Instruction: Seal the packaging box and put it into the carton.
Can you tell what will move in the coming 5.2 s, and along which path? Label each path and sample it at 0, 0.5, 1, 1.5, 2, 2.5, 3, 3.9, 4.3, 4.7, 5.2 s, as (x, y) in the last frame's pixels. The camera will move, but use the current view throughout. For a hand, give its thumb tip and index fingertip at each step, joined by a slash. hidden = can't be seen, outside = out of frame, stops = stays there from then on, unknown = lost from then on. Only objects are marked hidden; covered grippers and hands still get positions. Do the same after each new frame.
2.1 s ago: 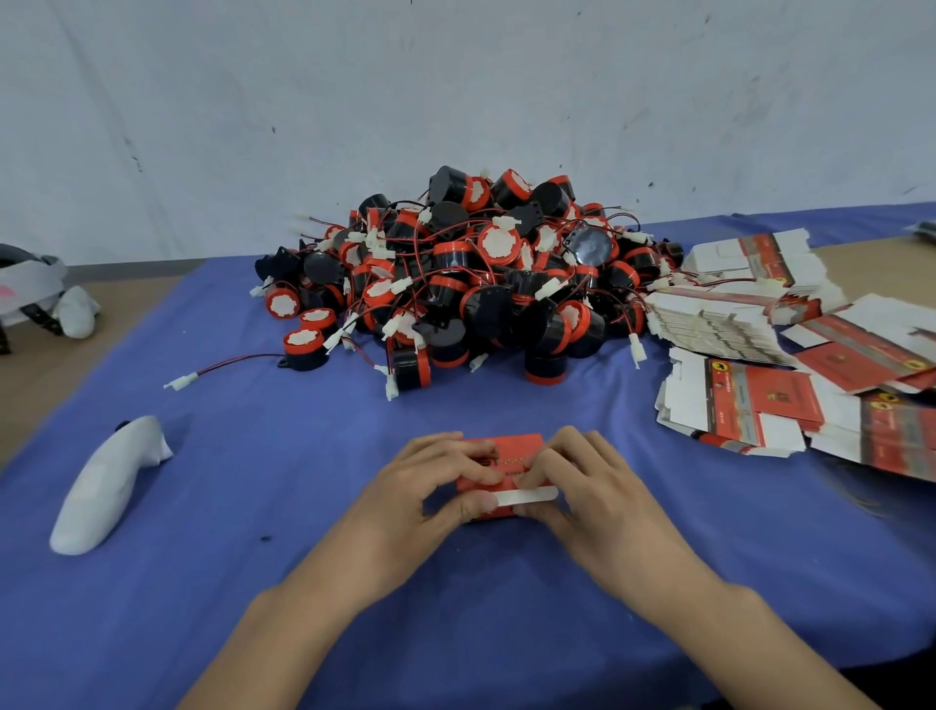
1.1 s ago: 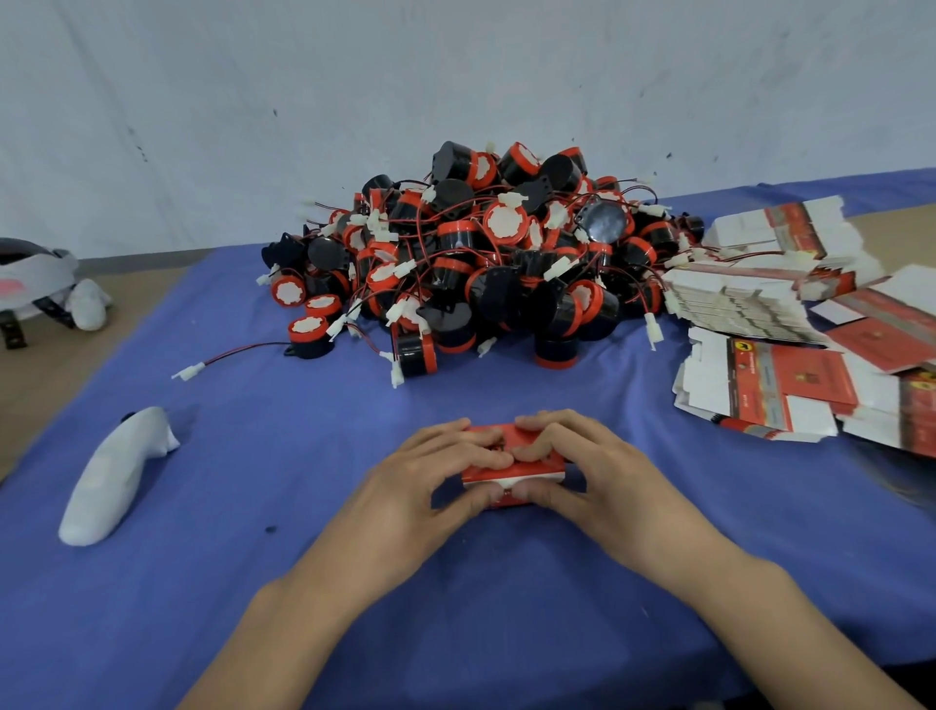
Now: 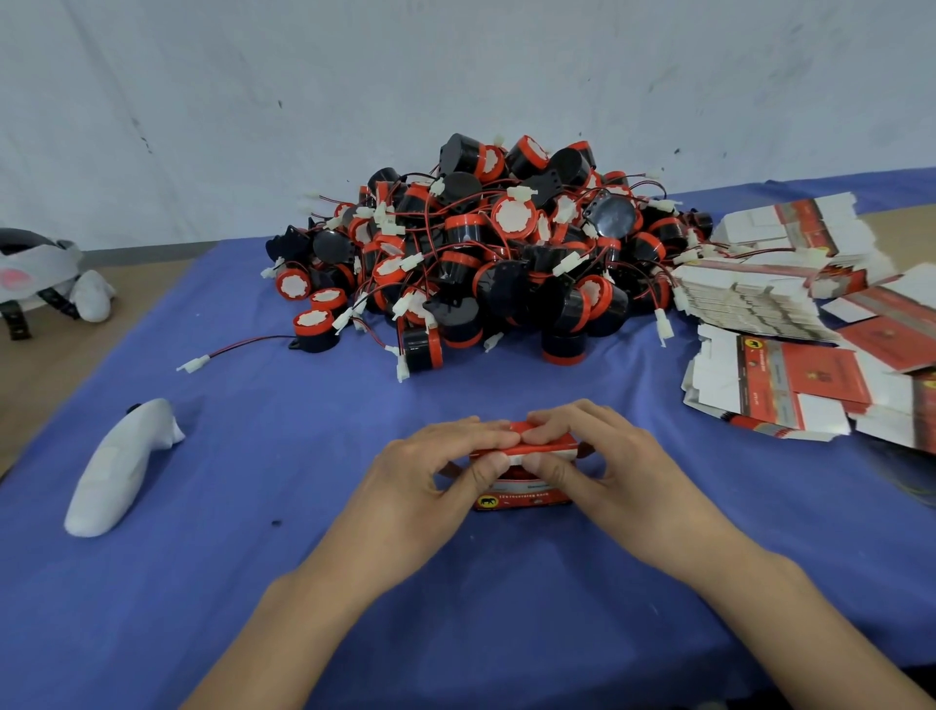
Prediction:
red printed packaging box: (522, 466) (523, 465) (522, 465) (524, 467) (523, 468) (521, 467) (521, 465) (534, 430) (513, 404) (511, 409) (491, 406)
left hand: (502, 460)/(521, 428) (503, 466)/(525, 438) (500, 469)/(523, 437) (498, 471)/(513, 453) (494, 479)/(517, 458) (496, 485)/(515, 452) (496, 495)/(514, 466) (526, 398)/(530, 407) (494, 353)/(509, 384) (501, 375)/(509, 360) (436, 360)/(476, 348)
right hand: (537, 460)/(523, 445) (544, 463)/(524, 450) (543, 463)/(520, 453) (542, 474)/(521, 461) (538, 473)/(521, 464) (539, 474)/(524, 467) (541, 495)/(521, 473) (542, 396)/(530, 413) (537, 355)/(512, 391) (529, 388)/(529, 327) (515, 378)/(498, 347)

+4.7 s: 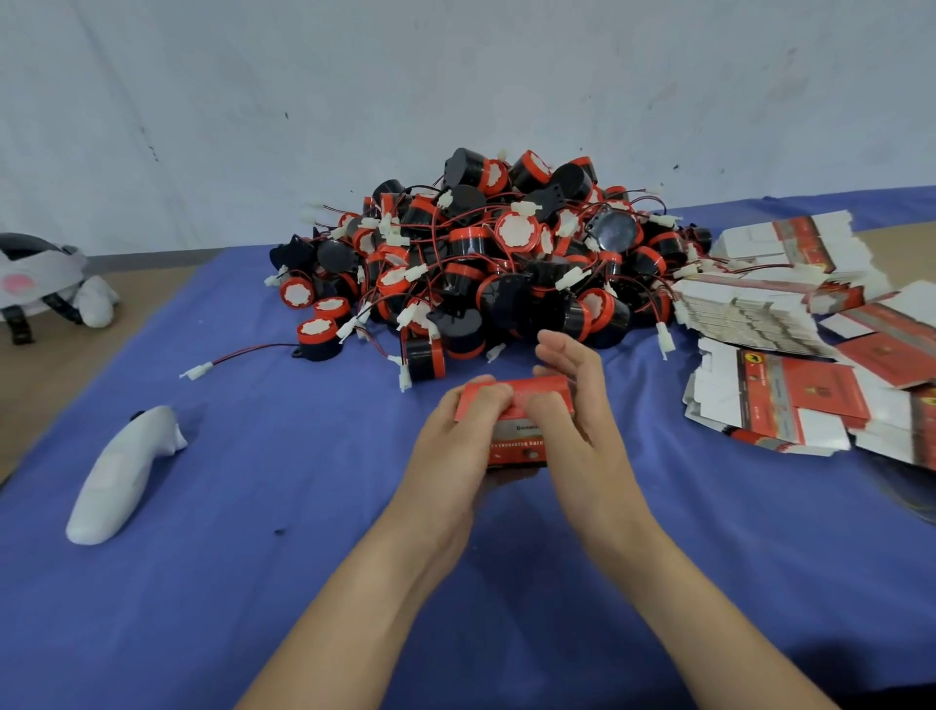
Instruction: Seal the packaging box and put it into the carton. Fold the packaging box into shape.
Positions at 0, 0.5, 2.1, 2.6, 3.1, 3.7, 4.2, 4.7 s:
red printed packaging box: (515, 420) (495, 417) hidden hidden hidden hidden hidden hidden
red and white folding packaging box: (774, 395) (774, 395) (774, 395) (774, 395) (774, 395) (773, 393) (778, 393) (672, 366)
left hand: (505, 386)/(513, 372) (440, 371)/(481, 360) unknown
right hand: (534, 400)/(534, 339) (519, 390)/(503, 359) unknown

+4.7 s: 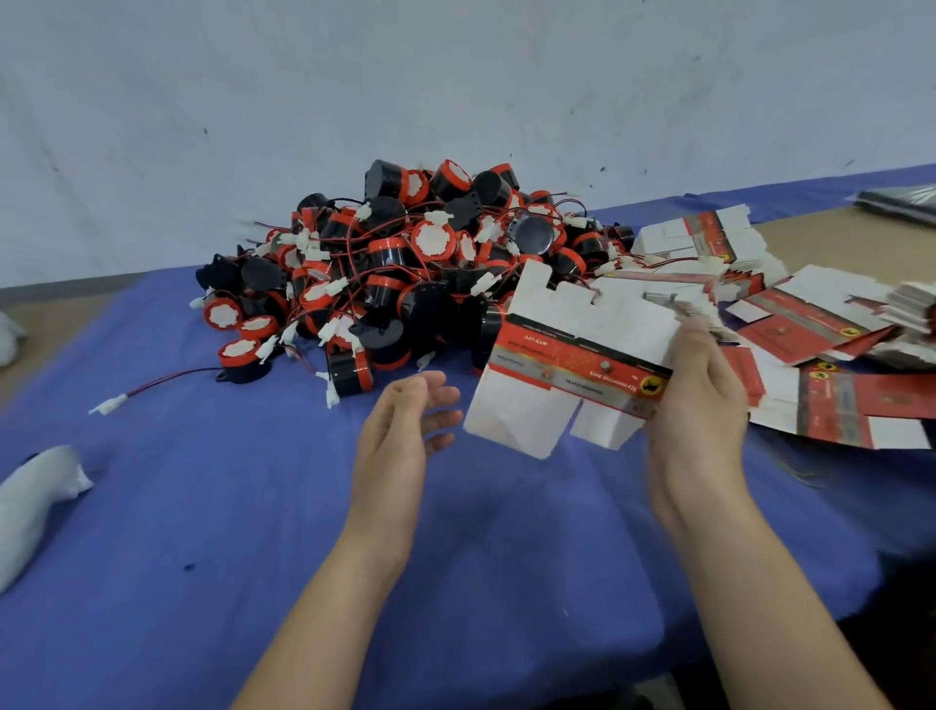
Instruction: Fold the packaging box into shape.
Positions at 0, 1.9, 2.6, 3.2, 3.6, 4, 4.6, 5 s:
red and white folding packaging box: (581, 362) (497, 370) (408, 376) (446, 375) (449, 387) (454, 395) (446, 390) (454, 382)
left hand: (413, 380)/(444, 374) (481, 423)/(499, 376) (433, 395)/(384, 352) (434, 406)/(415, 372) (437, 414)/(422, 375) (429, 408)/(420, 394) (462, 425)/(448, 380) (467, 432)/(401, 323)
right hand: (691, 322)/(639, 319) (544, 355)/(550, 336) (510, 361)/(485, 352) (536, 370)/(505, 366) (527, 410)/(501, 364) (531, 407)/(513, 338) (508, 402)/(533, 349) (523, 385)/(506, 345)

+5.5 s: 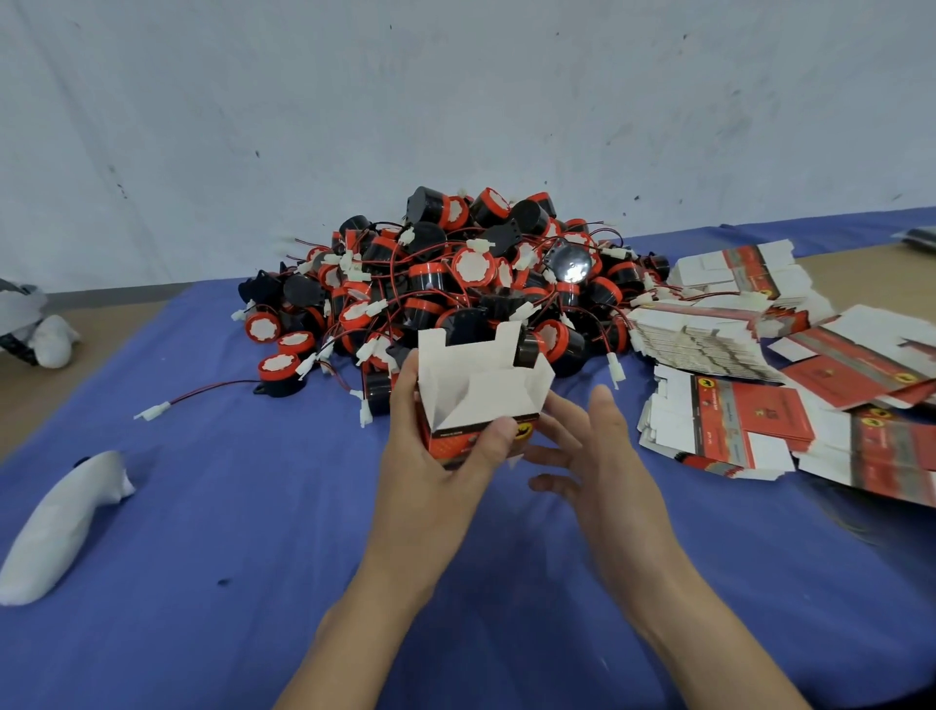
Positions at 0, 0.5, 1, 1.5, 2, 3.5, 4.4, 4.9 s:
red and white folding packaging box: (480, 405) (479, 428) (539, 453) (488, 454) (497, 459) (517, 478) (513, 473) (515, 449)
left hand: (512, 423)/(434, 341) (481, 406)/(466, 360) (496, 420)/(483, 368) (485, 413)/(520, 394) (460, 427)/(514, 397) (485, 414)/(542, 421) (500, 438)/(540, 419) (466, 413)/(519, 418)
right hand: (597, 391)/(516, 381) (551, 396)/(529, 369) (523, 414)/(527, 364) (521, 438)/(531, 360) (530, 435)/(492, 423) (524, 469)/(516, 417) (484, 474)/(513, 384) (521, 452)/(511, 364)

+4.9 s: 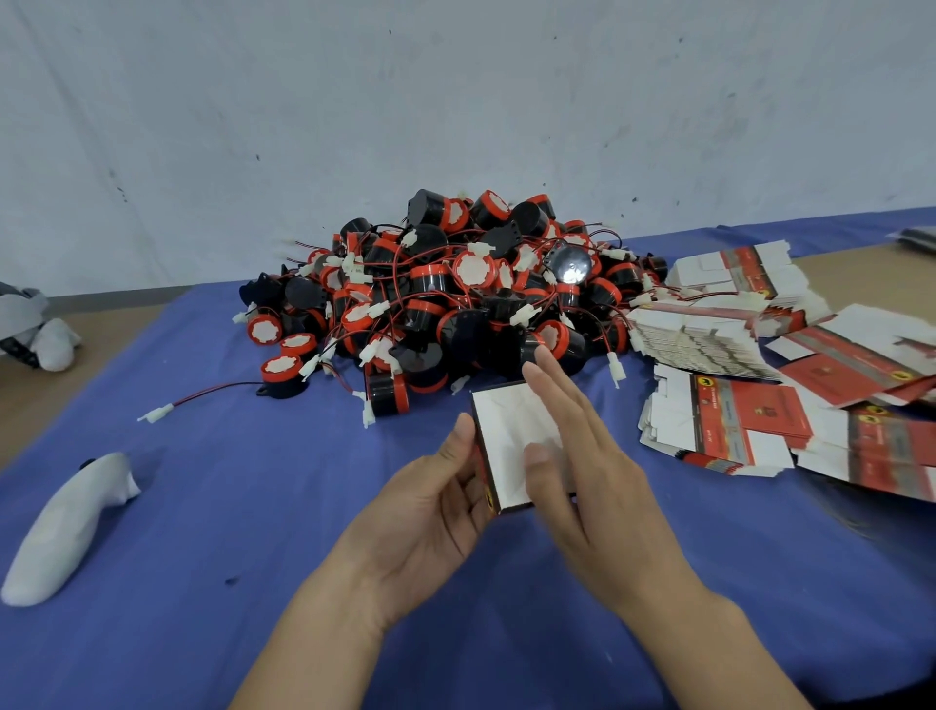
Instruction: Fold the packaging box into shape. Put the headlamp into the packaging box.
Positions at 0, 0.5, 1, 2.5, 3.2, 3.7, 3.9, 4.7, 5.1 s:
red and white folding packaging box: (519, 447) (501, 436) (486, 458) (524, 492) stops
round black and red headlamp with wire: (423, 367) (423, 367) (423, 367) (383, 313) (477, 403) (545, 390) (552, 383) (537, 453) (530, 421)
left hand: (471, 411)/(522, 417) (519, 439)/(538, 418) (473, 548)/(523, 520) (416, 294)/(379, 302) (536, 433)/(490, 363) (485, 443)/(489, 380) (489, 454)/(494, 436) (510, 473)/(504, 400) (531, 482)/(520, 404)
right hand: (526, 449)/(515, 362) (523, 434)/(520, 365) (497, 450)/(494, 399) (631, 381)/(630, 335) (491, 446)/(512, 330) (559, 377)/(534, 337) (571, 370)/(566, 333) (553, 424)/(527, 407) (521, 441)/(521, 363)

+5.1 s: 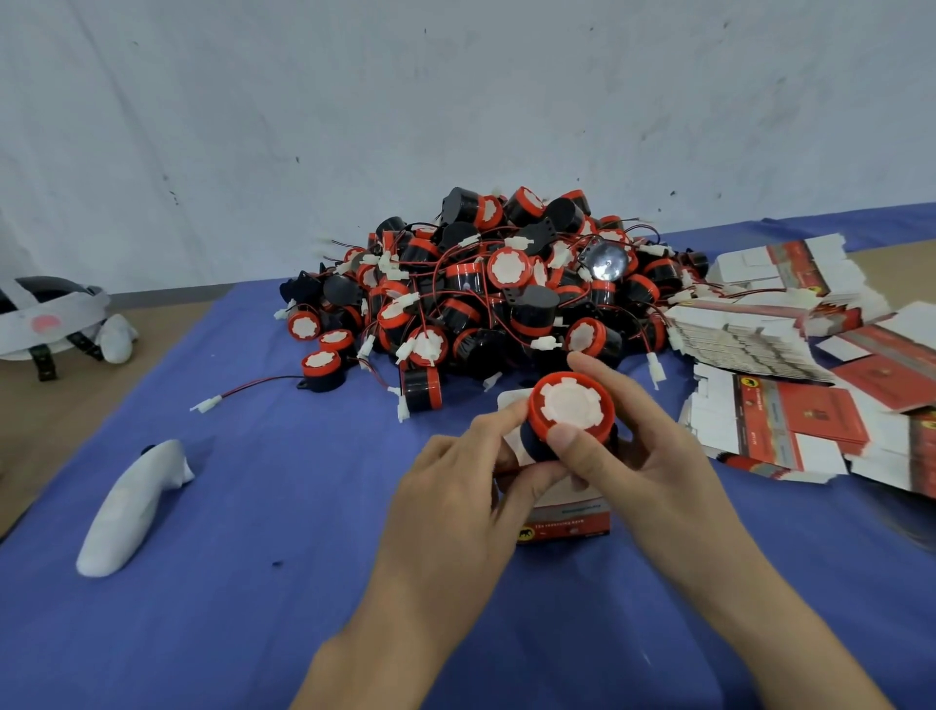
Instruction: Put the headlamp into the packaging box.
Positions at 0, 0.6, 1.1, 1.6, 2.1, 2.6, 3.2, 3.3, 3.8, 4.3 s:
red and white folding packaging box: (560, 501) (560, 501) (560, 501) (560, 501) (560, 501) (546, 487) stops
round black and red headlamp with wire: (569, 419) (574, 442) (563, 443) (556, 436) (541, 446) (554, 471) (549, 478) (550, 492) stops
left hand: (572, 479)/(560, 401) (533, 447)/(532, 447) (505, 423)/(523, 400) (570, 465)/(561, 403) (554, 480)/(553, 415) (533, 507)/(534, 452) (539, 495)/(549, 469) (526, 492)/(548, 467) (523, 436)/(527, 391) (508, 459)/(502, 462)
right hand: (562, 438)/(561, 360) (614, 376)/(521, 420) (616, 378)/(525, 390) (574, 431)/(547, 388) (613, 456)/(628, 363) (558, 531)/(556, 437) (557, 474)/(549, 445) (547, 476)/(550, 452) stops

